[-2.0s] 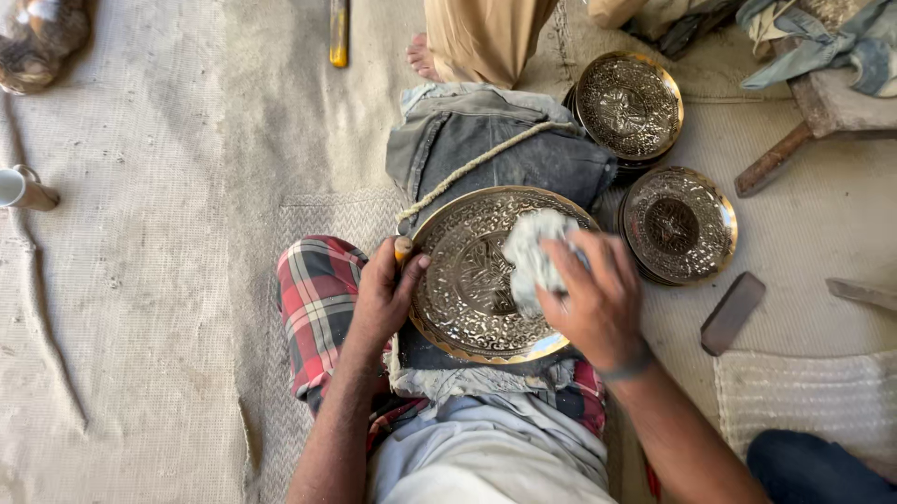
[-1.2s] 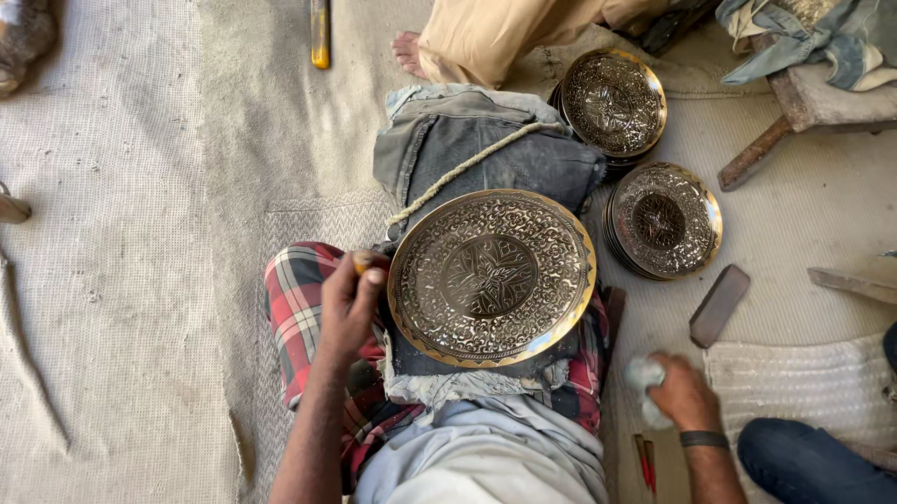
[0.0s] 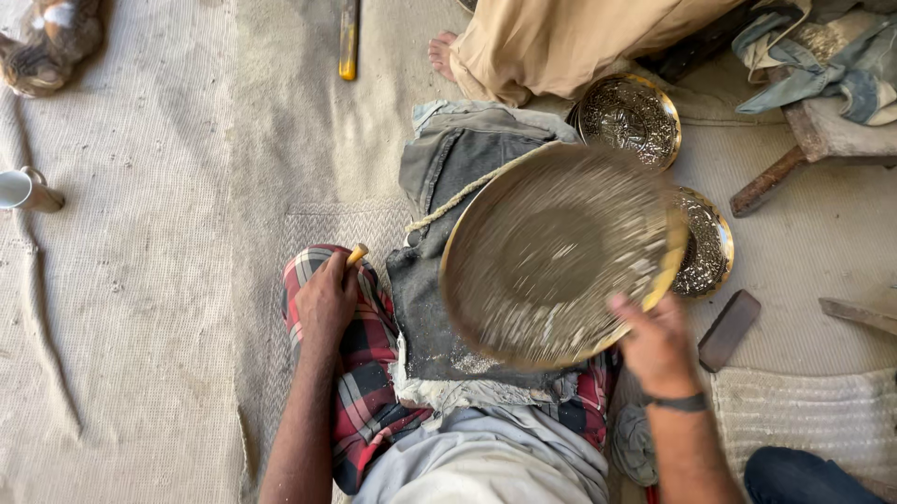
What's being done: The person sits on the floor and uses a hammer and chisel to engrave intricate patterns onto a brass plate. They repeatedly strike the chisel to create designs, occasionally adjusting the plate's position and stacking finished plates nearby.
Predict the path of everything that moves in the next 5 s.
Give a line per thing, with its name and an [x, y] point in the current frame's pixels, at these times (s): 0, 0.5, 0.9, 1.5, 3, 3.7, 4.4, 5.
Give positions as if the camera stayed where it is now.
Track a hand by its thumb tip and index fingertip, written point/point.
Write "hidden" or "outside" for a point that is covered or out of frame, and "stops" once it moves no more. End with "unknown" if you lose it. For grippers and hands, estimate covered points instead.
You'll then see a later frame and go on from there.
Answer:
engraved brass plate: [561, 255] outside [437, 56] [387, 117] stops
engraved brass plate: [699, 244] [699, 244] [699, 244] [699, 244] [712, 261] [499, 298] [502, 311] [502, 311]
pale grey wiping rag: [634, 444] [634, 444] [634, 444] [634, 444] [634, 444] [634, 444] [642, 453] [587, 327]
yellow-handled chisel: [356, 256] [353, 257] [359, 254] [309, 188] [381, 237] stops
left hand: [354, 267]/[344, 265] [355, 267]/[344, 265] [360, 266]/[348, 265] [318, 179]/[335, 175] [370, 244]/[363, 247] stops
right hand: [609, 302]/[611, 280] [746, 3]/outside [494, 52]/[488, 58] [551, 70]/[546, 57] [733, 319]/[764, 300] [575, 286]/[579, 249] [613, 422]/[634, 378] [576, 329]/[577, 291]

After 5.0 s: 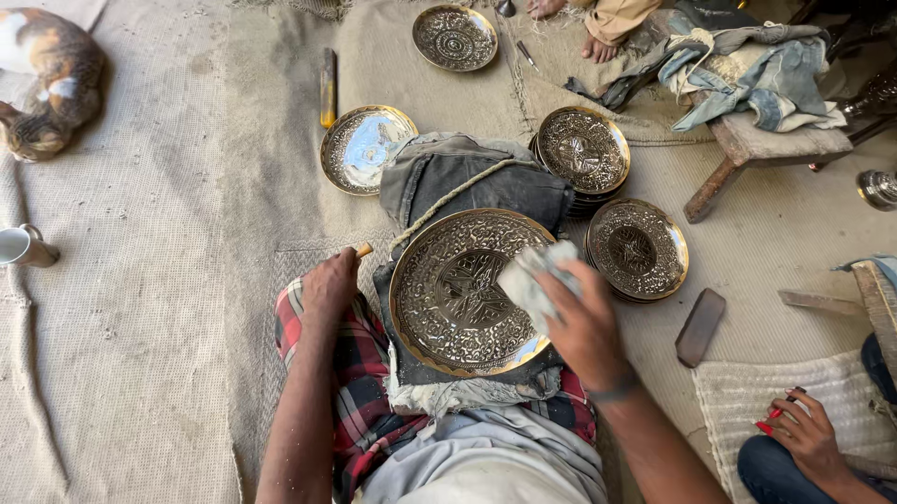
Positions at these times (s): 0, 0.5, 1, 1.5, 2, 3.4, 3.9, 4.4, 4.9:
pale grey wiping rag: [537, 281] [470, 326] [490, 317] [498, 306] [486, 284] [637, 431] stops
yellow-handled chisel: [362, 252] [293, 145] [321, 116] [337, 256] [366, 292] [441, 248] [465, 274] [441, 276] [310, 172]
twisted beige rope: [451, 195] [451, 195] [451, 195] [451, 195] [451, 195] [481, 207] [515, 238] [509, 235] [508, 233]
left hand: [357, 259]/[348, 265] [310, 149]/[310, 141] [341, 120]/[342, 125] [340, 259]/[333, 256] [374, 303]/[381, 295] [438, 269]/[440, 246] [459, 289]/[463, 262] [429, 283]/[431, 268] [332, 168]/[343, 169]
right hand: [547, 314]/[541, 275] [479, 352]/[453, 335] [480, 341]/[456, 333] [514, 332]/[490, 314] [495, 305]/[473, 285] [542, 186]/[541, 179] [556, 191]/[558, 186] [608, 211]/[609, 203] [597, 278]/[573, 279]

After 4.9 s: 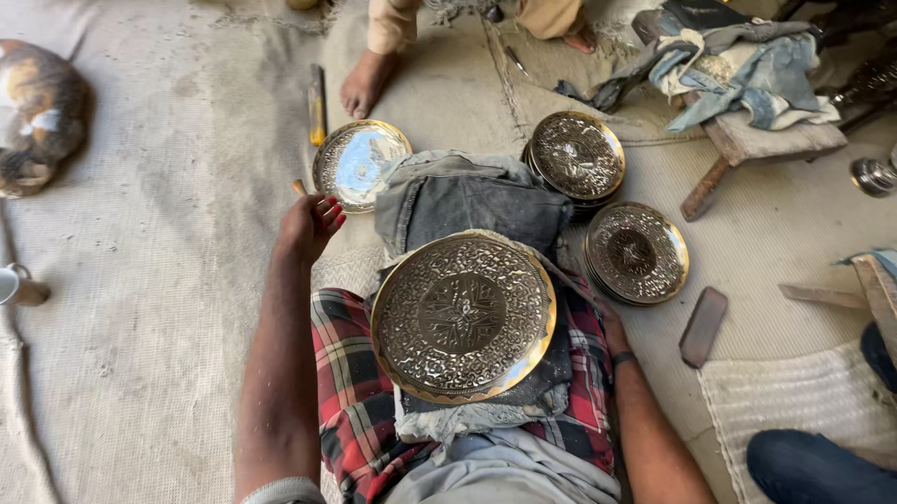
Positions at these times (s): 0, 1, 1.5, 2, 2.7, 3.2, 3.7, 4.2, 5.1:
engraved brass plate: [362, 165] [362, 165] [362, 165] [362, 165] [362, 165] [362, 165] [361, 157] [330, 103] [731, 375]
yellow-handled chisel: [300, 189] [450, 218] [433, 204] [397, 249] [307, 255] [336, 222] [332, 210] [248, 173] [333, 333]
twisted beige rope: [505, 239] [468, 236] [472, 263] [475, 267] [503, 260] stops
left hand: [321, 184]/[333, 184] [445, 219]/[438, 198] [431, 219]/[434, 206] [413, 256]/[400, 250] [324, 262]/[328, 261] [349, 217]/[351, 226] [356, 205]/[344, 208] [281, 172]/[272, 164] [363, 329]/[367, 325]
right hand: [597, 282]/[573, 282] [485, 243]/[472, 232] [515, 267]/[510, 258] [526, 281]/[527, 254] [567, 361]/[564, 365] [578, 335]/[578, 330] [578, 337]/[578, 327] [620, 316]/[623, 308] [706, 406]/[719, 401]

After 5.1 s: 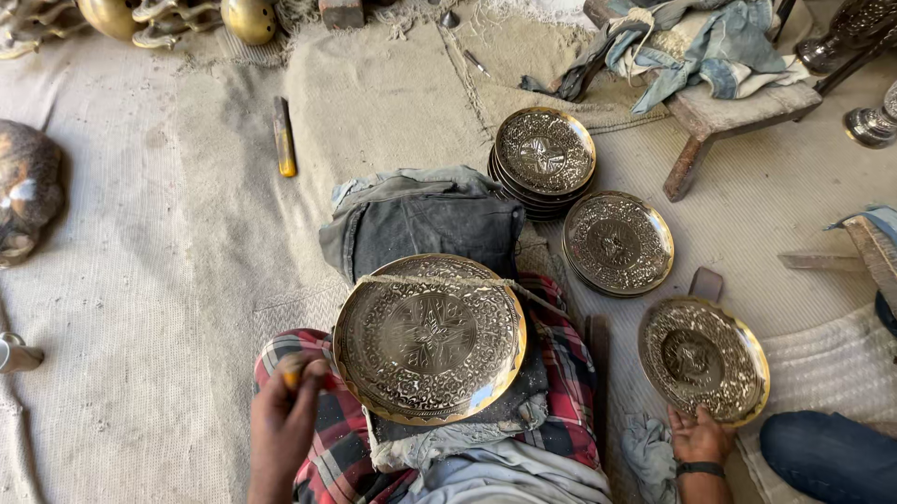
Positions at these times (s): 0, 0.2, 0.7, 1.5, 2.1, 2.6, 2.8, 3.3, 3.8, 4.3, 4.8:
engraved brass plate: [702, 361] [702, 378] [676, 385] stops
yellow-handled chisel: [290, 377] [254, 407] [278, 368] [384, 362] [399, 344] [454, 304] [472, 304] [430, 273] [342, 295] [383, 273] [398, 244]
twisted beige rope: [448, 281] [448, 281] [448, 281] [448, 281] [448, 281] [448, 281] [448, 281] [448, 281] [448, 281] [443, 274] [462, 267]
wooden bar mallet: [597, 378] [597, 378] [597, 378] [597, 378] [597, 378] [593, 405] [622, 368] [599, 389] [608, 425] [600, 405] [600, 405]
left hand: [319, 367]/[326, 362] [279, 390]/[287, 390] [293, 382]/[291, 364] [408, 383]/[396, 359] [422, 361]/[405, 328] [470, 328]/[449, 286] [480, 328]/[466, 286] [452, 300]/[429, 261] [367, 295]/[340, 303] [391, 287]/[365, 282] [413, 260]/[387, 240]
right hand: [702, 389]/[716, 382] [715, 405]/[741, 402] [703, 425]/[715, 414] [629, 406]/[633, 393] [665, 416]/[673, 395] [617, 398]/[616, 381] [626, 390]/[644, 362] [606, 410]/[620, 385] [599, 430]/[610, 410] [582, 343]/[586, 319] [544, 295]/[541, 280]

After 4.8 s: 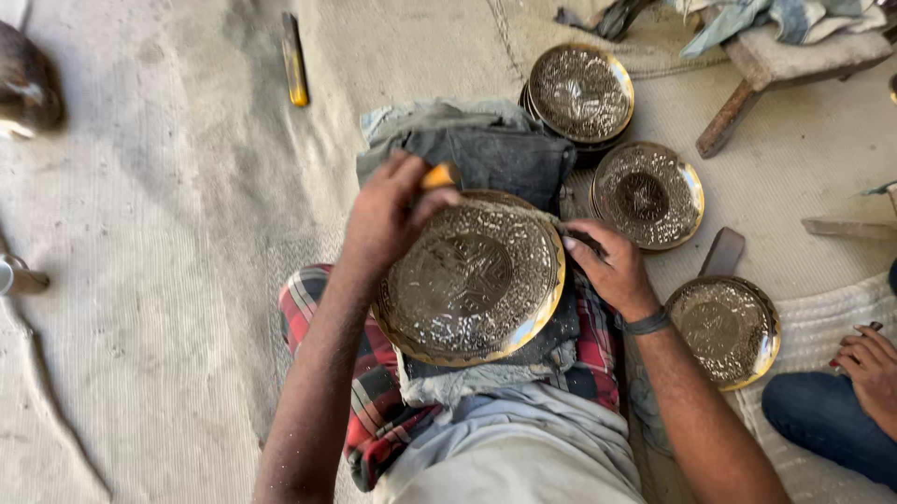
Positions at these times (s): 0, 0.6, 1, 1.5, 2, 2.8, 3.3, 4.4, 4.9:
engraved brass plate: [722, 332] [722, 332] [716, 325] [715, 325] [714, 334] [737, 320] hidden hidden hidden
yellow-handled chisel: [437, 176] [449, 219] [468, 207] [466, 206] [471, 215] [477, 216] [468, 212] [473, 207] [475, 206]
twisted beige rope: [498, 207] [495, 189] stops
wooden bar mallet: [618, 364] [618, 364] [618, 364] [618, 364] [618, 364] [626, 357] [644, 200] [662, 126] [658, 127]
left hand: [453, 194]/[425, 172] [472, 236]/[453, 205] [486, 233]/[466, 192] [486, 233]/[467, 192] [487, 240]/[466, 198] [488, 238]/[466, 198] [486, 233]/[464, 197] [486, 229]/[466, 192] [488, 227]/[470, 189]
right hand: [574, 245]/[572, 229] [630, 376]/[646, 359] [671, 367]/[686, 351] [661, 373]/[695, 344] [666, 374]/[698, 344] [623, 329]/[614, 322] [640, 240]/[662, 170] [630, 199]/[634, 136] [626, 196]/[629, 142]

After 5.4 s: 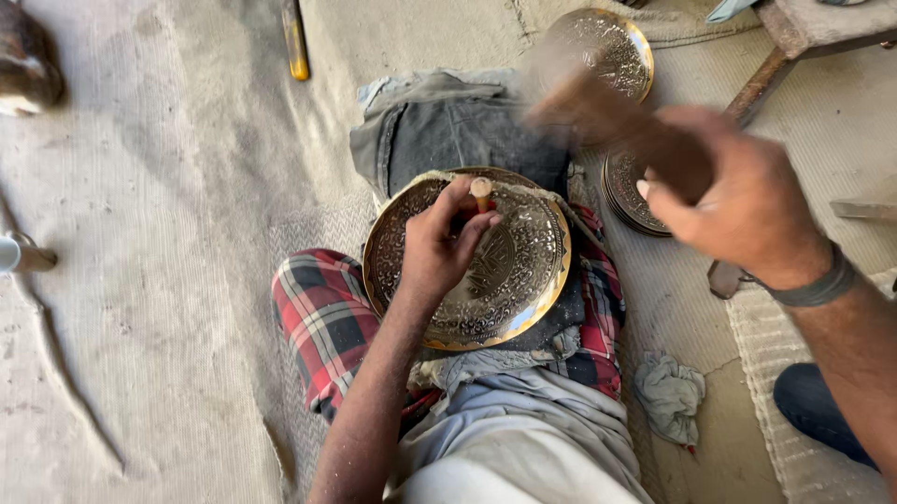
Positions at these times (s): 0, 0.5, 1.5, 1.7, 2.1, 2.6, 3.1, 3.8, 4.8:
wooden bar mallet: [649, 144] [645, 155] [669, 136] [650, 153] [642, 161] [676, 138] [647, 201] [674, 162] [646, 216]
left hand: [493, 217]/[477, 177] [492, 217]/[477, 172] [492, 224]/[480, 180] [495, 224]/[485, 182] [491, 221]/[484, 180] [491, 225]/[486, 183] [494, 230]/[488, 183] stops
right hand: [647, 197]/[653, 146] [645, 196]/[652, 156] [637, 201]/[645, 152] [644, 203]/[644, 138] [648, 209]/[650, 140] [643, 212]/[651, 171] [650, 220]/[656, 150] [653, 225]/[650, 150] [648, 247]/[650, 181]

